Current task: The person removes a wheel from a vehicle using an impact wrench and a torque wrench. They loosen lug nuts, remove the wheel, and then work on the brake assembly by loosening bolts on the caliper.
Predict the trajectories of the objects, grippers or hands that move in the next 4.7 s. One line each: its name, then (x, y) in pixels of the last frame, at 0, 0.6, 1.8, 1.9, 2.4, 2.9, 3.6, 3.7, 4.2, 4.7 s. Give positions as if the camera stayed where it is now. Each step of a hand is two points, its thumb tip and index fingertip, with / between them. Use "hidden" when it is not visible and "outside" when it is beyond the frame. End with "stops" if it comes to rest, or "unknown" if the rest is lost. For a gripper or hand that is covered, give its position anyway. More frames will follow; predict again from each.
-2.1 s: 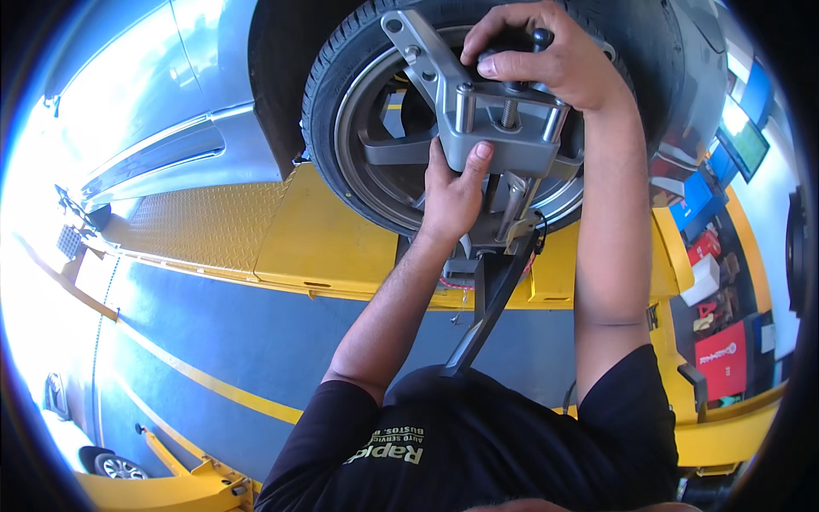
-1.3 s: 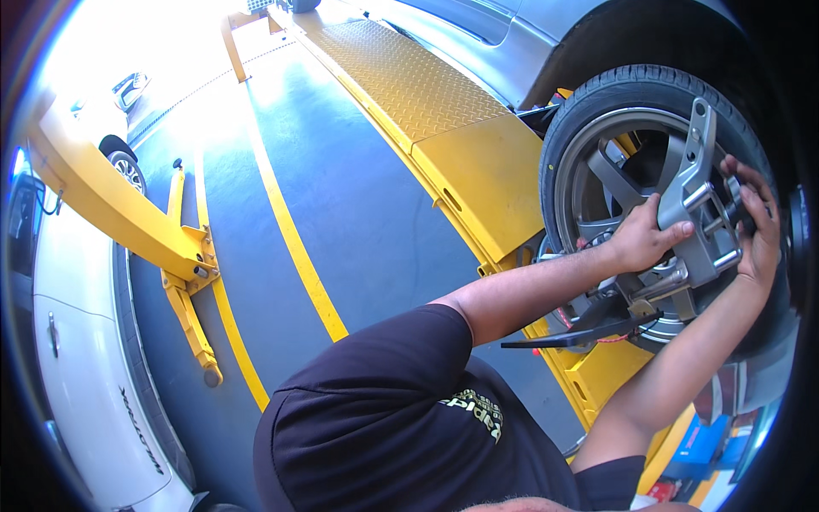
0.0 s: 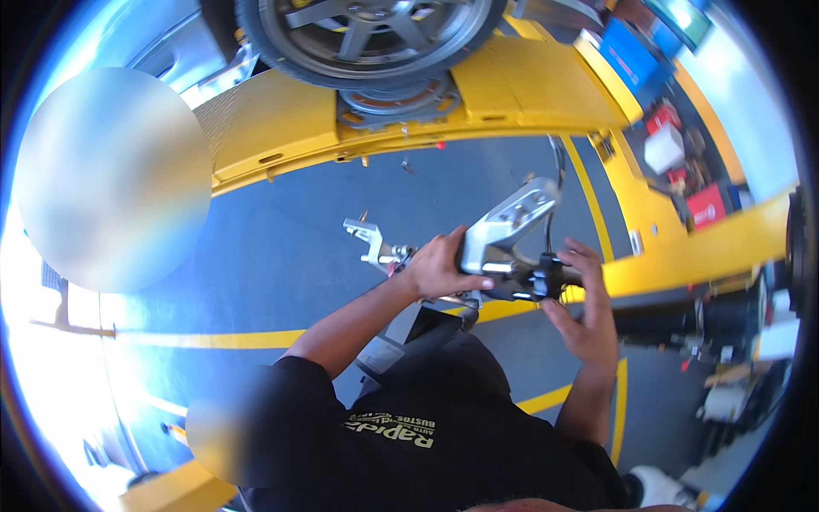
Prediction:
silver wheel alignment clamp with target plate: (480, 266) (580, 457) (740, 341) (746, 320) (742, 210) (714, 131) (674, 86) (672, 83) (674, 77) (675, 74)
black rubber pin cap: hidden hidden hidden hidden hidden hidden hidden hidden (652, 49) (676, 64)
left hand: (492, 286)/(469, 242) (554, 457)/(571, 421) (730, 349)/(732, 333) (738, 329)/(737, 313) (735, 219)/(732, 205) (715, 141)/(702, 130) (672, 80)/(666, 80) (670, 77)/(664, 78) (673, 71)/(664, 73) (673, 68)/(664, 69)
right hand: (546, 305)/(566, 254) (585, 496)/(600, 482) (745, 360)/(750, 353) (752, 338)/(754, 332) (756, 225)/(754, 217) (727, 138)/(725, 137) (665, 53)/(663, 49) (657, 48)/(654, 45) (653, 50)/(652, 47) (678, 64)/(675, 65)

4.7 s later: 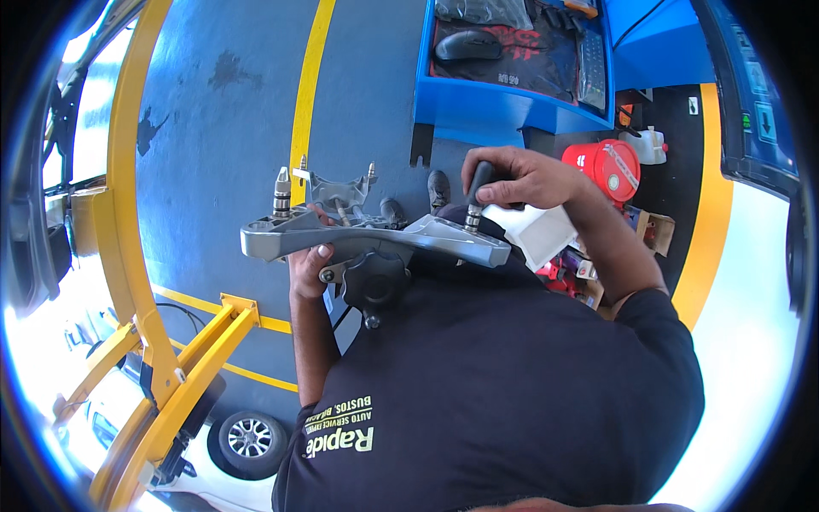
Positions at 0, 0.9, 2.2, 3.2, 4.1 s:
silver wheel alignment clamp with target plate: (365, 253) (360, 270) (326, 330) (331, 320) (342, 357)
black rubber pin cap: (481, 182) (481, 245) (497, 319) (503, 299) (563, 350)
black rubber pin cap: hidden hidden (177, 276) (164, 271) (181, 298)
black rubber pin cap: hidden hidden (384, 159) (404, 157) (360, 187)
left hand: (326, 248)/(324, 212) (340, 262)/(339, 228) (259, 365)/(268, 290) (267, 353)/(270, 280) (259, 345)/(283, 317)
right hand: (484, 196)/(472, 185) (209, 184)/(248, 171) (373, 157)/(375, 157) (512, 27)/(509, 19) (407, 21)/(414, 9)

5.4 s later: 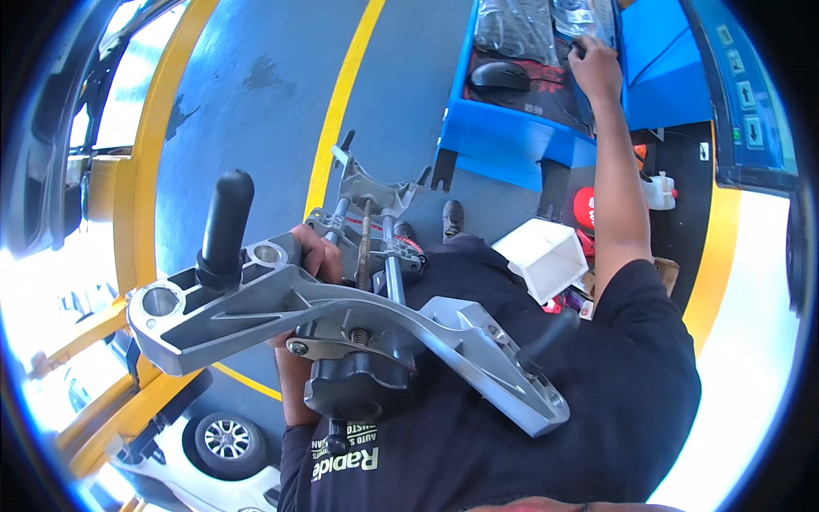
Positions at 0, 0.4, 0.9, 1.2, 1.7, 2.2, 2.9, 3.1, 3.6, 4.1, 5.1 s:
silver wheel alignment clamp with target plate: (361, 317) (362, 327) (357, 288) (359, 275) (388, 224) (436, 199) (442, 173) (442, 173) (441, 177) (440, 175) hidden
black rubber pin cap: (548, 339) (565, 341) (495, 276) (485, 258) (482, 208) (493, 177) (488, 154) (486, 156) (479, 161) hidden hidden
black rubber pin cap: (225, 228) (220, 236) (237, 204) (266, 188) (340, 151) (405, 146) (418, 131) (418, 131) (413, 145) hidden hidden
black rubber pin cap: (424, 175) (415, 173) (428, 172) (421, 180) (423, 192) hidden hidden hidden (460, 157) hidden hidden
black rubber pin cap: (347, 141) (335, 139) (354, 146) (355, 158) (370, 171) hidden hidden hidden (428, 149) hidden hidden
black rubber pin cap: (580, 49) (394, 130) (582, 74) hidden hidden hidden hidden hidden hidden hidden hidden
left hand: (298, 334)/(305, 266) (299, 339)/(311, 275) (290, 284)/(308, 245) (299, 258)/(320, 234) (340, 205)/(361, 194) (411, 180)/(420, 183) (424, 154)/(428, 159) (423, 155)/(427, 160) (424, 166)/(423, 166) (419, 177)/(416, 175) unknown
right hand: (570, 47)/(568, 38) (402, 121)/(396, 118) (567, 73)/(573, 68) (568, 41)/(574, 31) (488, 222)/(492, 196) (471, 190)/(476, 186) (471, 163)/(479, 160) (470, 164)/(477, 161) (466, 167)/(470, 164) (466, 171)/(471, 173) unknown

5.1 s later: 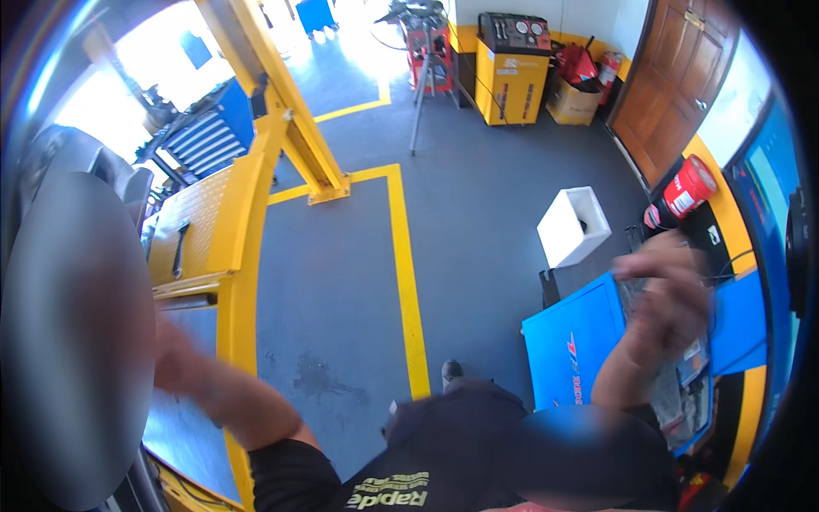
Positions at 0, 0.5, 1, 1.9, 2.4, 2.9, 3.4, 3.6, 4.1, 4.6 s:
left hand: (243, 296)/(195, 274) (307, 5)/outside outside (302, 97)/(302, 103) (265, 105)/(265, 111) (256, 158)/(260, 163) (171, 171)/(168, 177) (139, 179)/(136, 185) (121, 194)/(124, 195) (119, 188)/(122, 189)
right hand: (624, 298)/(639, 281) outside outside outside unknown

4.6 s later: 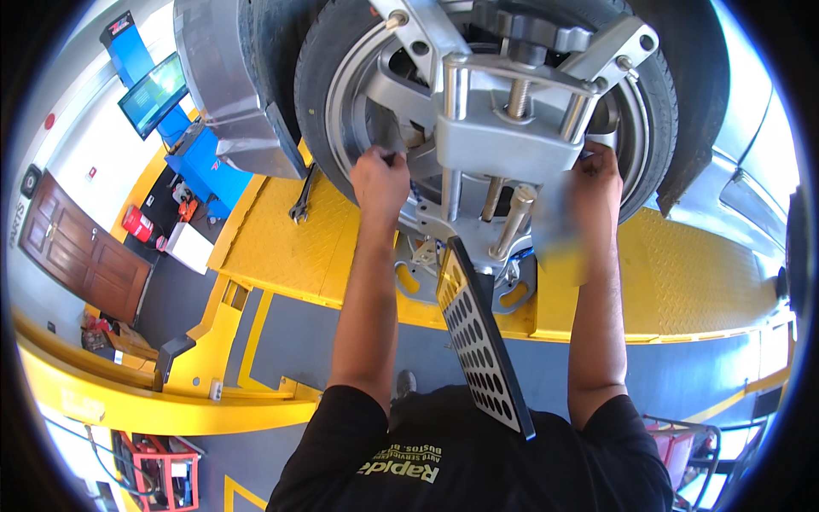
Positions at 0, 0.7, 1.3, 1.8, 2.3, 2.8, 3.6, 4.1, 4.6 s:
silver wheel alignment clamp with target plate: (504, 147) (504, 147) (504, 147) (504, 147) (504, 147) (509, 148) (524, 126) (403, 203) (192, 412)
blue bungee cord with hooks: (416, 205) (431, 207) (424, 255) (429, 293) (431, 278) (512, 282) hidden hidden (254, 431)
left hand: (403, 155)/(391, 161) (425, 169)/(412, 170) (394, 154)/(387, 154) (416, 232)/(409, 223) (423, 236)/(399, 211) (506, 144)/(460, 126) (513, 145)/(461, 116) (388, 225)/(374, 188) (188, 418)/(179, 387)
right hand: (570, 156)/(586, 146) (560, 153)/(570, 132) (557, 244)/(557, 233) (583, 259)/(590, 241) (545, 263)/(557, 244) (564, 94)/(631, 39) (582, 22)/(595, 11) (360, 91)/(450, 4) (167, 444)/(120, 394)

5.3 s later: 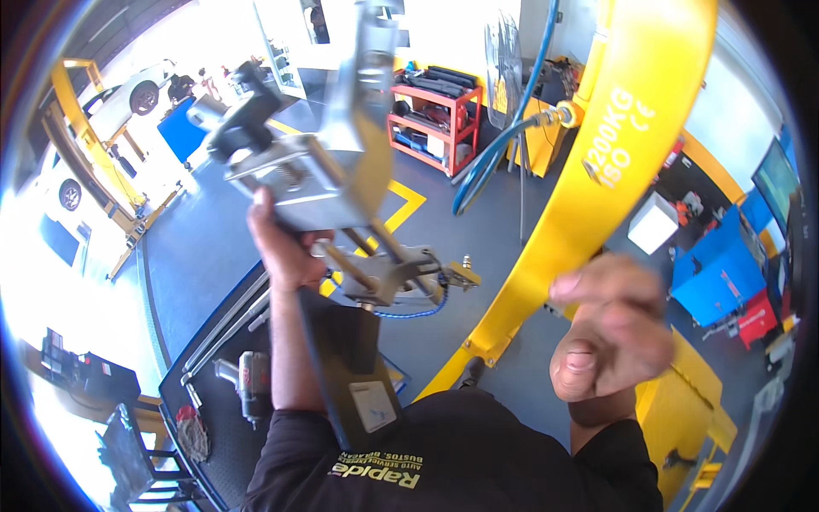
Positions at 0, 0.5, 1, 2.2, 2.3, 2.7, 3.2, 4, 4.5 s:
silver wheel alignment clamp with target plate: (314, 198) (314, 141) (326, 127) (419, 121) (441, 139) (558, 187) (686, 191) (722, 203) (722, 207)
blue bungee cord with hooks: (412, 314) (387, 212) (351, 173) hidden hidden hidden hidden hidden hidden
blue air hose: (463, 198) (458, 197) (466, 105) (364, 238) (364, 238) hidden hidden hidden hidden
left hand: (255, 187)/(296, 181) (280, 139)/(300, 141) (313, 126)/(315, 129) (411, 131)/(429, 136) (428, 146)/(447, 152) (541, 192)/(558, 205) (672, 201)/(683, 209) (722, 197)/(718, 196) (722, 198)/(717, 199)
right hand: (538, 323)/(573, 293) (477, 219)/(471, 179) (482, 140)/(485, 127) (426, 119)/(433, 130) (441, 131)/(441, 146) (543, 173)/(559, 186) (686, 189)/(693, 188) (752, 228)/(755, 229) (750, 227)/(752, 230)

